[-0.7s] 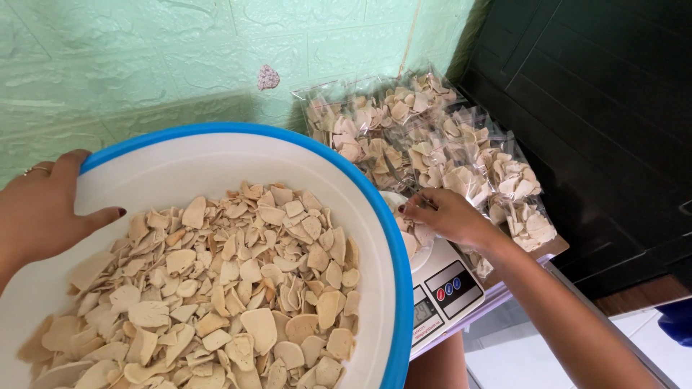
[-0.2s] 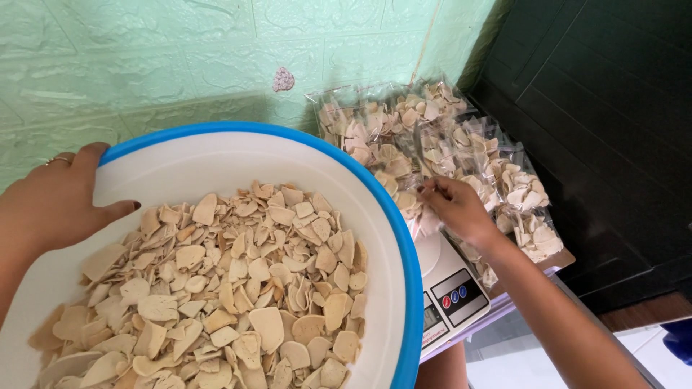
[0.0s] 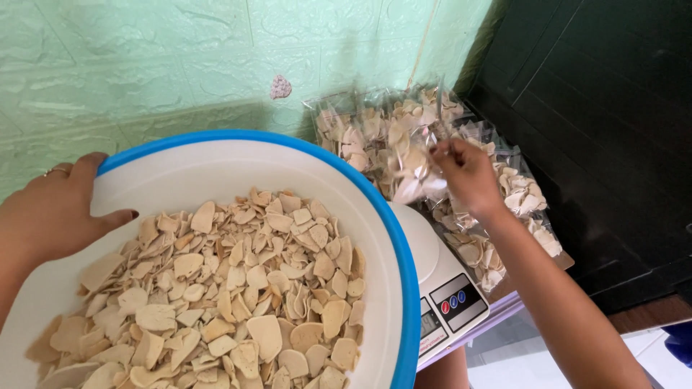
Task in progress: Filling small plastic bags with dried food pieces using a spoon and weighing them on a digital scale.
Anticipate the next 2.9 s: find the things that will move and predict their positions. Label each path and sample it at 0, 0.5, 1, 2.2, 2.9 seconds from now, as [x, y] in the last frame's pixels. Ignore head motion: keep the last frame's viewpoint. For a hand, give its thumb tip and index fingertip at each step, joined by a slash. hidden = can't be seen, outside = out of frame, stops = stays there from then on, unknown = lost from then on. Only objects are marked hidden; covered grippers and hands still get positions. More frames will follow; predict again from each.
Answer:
small clear plastic bag of dried chips: [412, 168] [403, 116] [396, 114] [383, 132] [381, 136]
metal spoon: [440, 112] [434, 62] [434, 64] [401, 84] [390, 89]
right hand: [436, 154]/[430, 161] [430, 96]/[424, 104] [428, 98]/[421, 101] [405, 114]/[403, 123] [399, 110]/[397, 120]

